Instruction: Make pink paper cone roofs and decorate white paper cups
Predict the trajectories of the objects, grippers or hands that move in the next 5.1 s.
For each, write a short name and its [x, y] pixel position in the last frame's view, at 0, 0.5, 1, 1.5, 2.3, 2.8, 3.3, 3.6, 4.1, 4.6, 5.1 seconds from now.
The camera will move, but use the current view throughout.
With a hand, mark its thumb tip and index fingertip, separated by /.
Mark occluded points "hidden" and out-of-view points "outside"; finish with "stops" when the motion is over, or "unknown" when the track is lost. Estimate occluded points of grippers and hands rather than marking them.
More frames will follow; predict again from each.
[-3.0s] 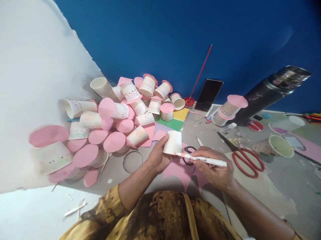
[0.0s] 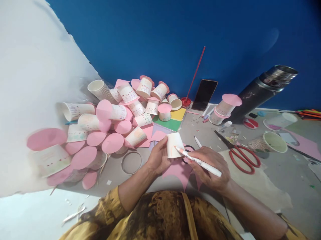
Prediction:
white acrylic marker with peach band: [199, 161] [199, 161] [201, 160] [204, 161] [205, 161] [205, 162] [203, 158] [205, 159] [205, 157] [205, 158] [205, 161]
right hand: [190, 160]/[186, 156] [190, 161]/[187, 156] [194, 159]/[188, 155] [195, 158]/[190, 156] [197, 158]/[191, 157] [196, 158]/[192, 160] [197, 155]/[192, 155] [197, 156]/[193, 157] [197, 154]/[193, 155] [196, 154]/[193, 155] [196, 157]/[192, 157]

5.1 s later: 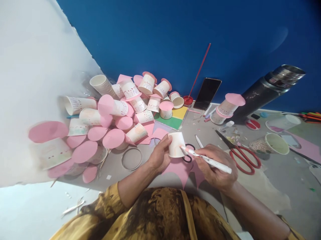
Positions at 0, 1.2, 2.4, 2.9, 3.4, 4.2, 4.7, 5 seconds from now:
white acrylic marker with peach band: [206, 159] [205, 159] [201, 161] [201, 164] [201, 163] [209, 152] [211, 152] [211, 154]
left hand: [173, 136]/[176, 136] [175, 137]/[176, 136] [177, 138]/[175, 136] [177, 137]/[174, 138] [177, 136]/[174, 138] [171, 136]/[182, 138] [173, 136]/[184, 141] [173, 137]/[184, 141]
right hand: [197, 155]/[193, 154] [196, 155]/[192, 155] [191, 160]/[188, 158] [192, 161]/[188, 162] [192, 160]/[189, 163] [198, 151]/[197, 149] [204, 150]/[200, 151] [202, 151]/[198, 152]

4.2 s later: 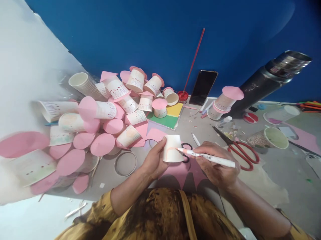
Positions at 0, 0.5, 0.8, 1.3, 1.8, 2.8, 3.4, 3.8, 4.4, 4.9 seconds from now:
white acrylic marker with peach band: [206, 157] [208, 157] [209, 159] [210, 159] [208, 159] [207, 159] [207, 159] [209, 159] [201, 168] [205, 161]
left hand: [166, 137]/[178, 139] [168, 138]/[180, 141] [168, 138]/[180, 141] [167, 138]/[178, 141] [168, 137]/[179, 141] [164, 136]/[175, 139] [165, 137]/[176, 140] [167, 137]/[174, 142] [170, 141]/[171, 145] [169, 137]/[174, 141]
right hand: [195, 156]/[193, 154] [200, 154]/[196, 156] [199, 156]/[194, 157] [200, 156]/[196, 159] [200, 157]/[195, 159] [198, 156]/[195, 160] [198, 155]/[195, 161] [201, 156]/[197, 159] [191, 166]/[187, 167] [195, 159]/[192, 161]

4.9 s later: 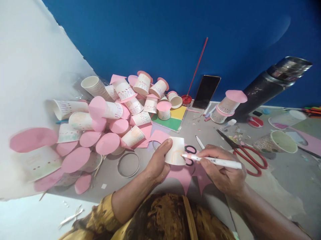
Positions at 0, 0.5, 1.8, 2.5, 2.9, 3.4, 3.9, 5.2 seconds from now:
white paper cup with peach drawing: [176, 151] [175, 150] [177, 152] [178, 152] [176, 152] [176, 151] [178, 152] [173, 143]
white acrylic marker with peach band: [212, 161] [214, 162] [211, 170] [210, 170] [214, 163] [214, 159] [212, 164] [225, 148]
left hand: [173, 137]/[178, 142] [170, 137]/[180, 142] [173, 140]/[177, 146] [178, 141]/[178, 145] [174, 138]/[177, 144] [171, 137]/[179, 143] [175, 140]/[177, 146] [161, 130]/[176, 135]
right hand: [201, 159]/[198, 160] [204, 160]/[200, 162] [200, 167]/[195, 169] [199, 167]/[195, 169] [204, 161]/[200, 164] [206, 158]/[202, 161] [201, 162]/[198, 165] [216, 145]/[214, 145]

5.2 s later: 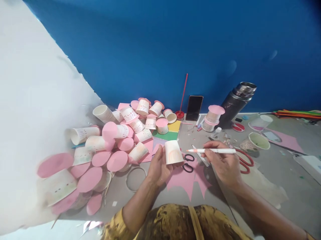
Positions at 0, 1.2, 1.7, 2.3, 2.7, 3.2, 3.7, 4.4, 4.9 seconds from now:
white acrylic marker with peach band: [212, 151] [198, 164] [198, 164] [199, 166] [198, 164] [201, 167] [205, 161] [205, 161] [204, 165]
left hand: [163, 143]/[175, 145] [171, 148]/[173, 144] [172, 148]/[172, 144] [173, 149]/[173, 145] [174, 149]/[174, 144] [174, 149]/[175, 146] [172, 148]/[176, 146] stops
right hand: [205, 149]/[204, 149] [190, 160]/[188, 160] [190, 160]/[188, 162] [190, 161]/[188, 164] [191, 161]/[190, 164] [193, 164]/[193, 169] [198, 159]/[195, 160] [198, 160]/[197, 163] [196, 163]/[195, 167]

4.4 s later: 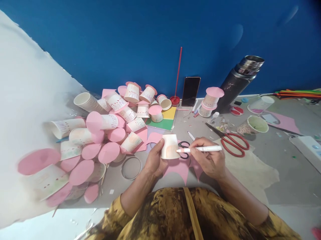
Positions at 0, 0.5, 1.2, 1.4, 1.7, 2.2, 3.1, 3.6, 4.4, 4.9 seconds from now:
white acrylic marker with peach band: [199, 149] [198, 154] [211, 142] [210, 143] [205, 137] [196, 145] [196, 146] [196, 148] [201, 145] [202, 145]
left hand: [165, 137]/[173, 138] [164, 136]/[173, 139] [156, 135]/[171, 138] [156, 135]/[171, 138] [159, 136]/[174, 139] [164, 138]/[177, 141] [164, 138]/[178, 142] [164, 138]/[177, 141] [164, 138]/[178, 140] [164, 138]/[180, 140]
right hand: [192, 149]/[191, 152] [190, 152]/[189, 157] [206, 142]/[203, 138] [207, 143]/[203, 140] [197, 136]/[196, 137] [187, 145]/[187, 144] [187, 145]/[186, 147] [188, 148]/[186, 149] [193, 143]/[192, 145] [193, 144]/[192, 146]

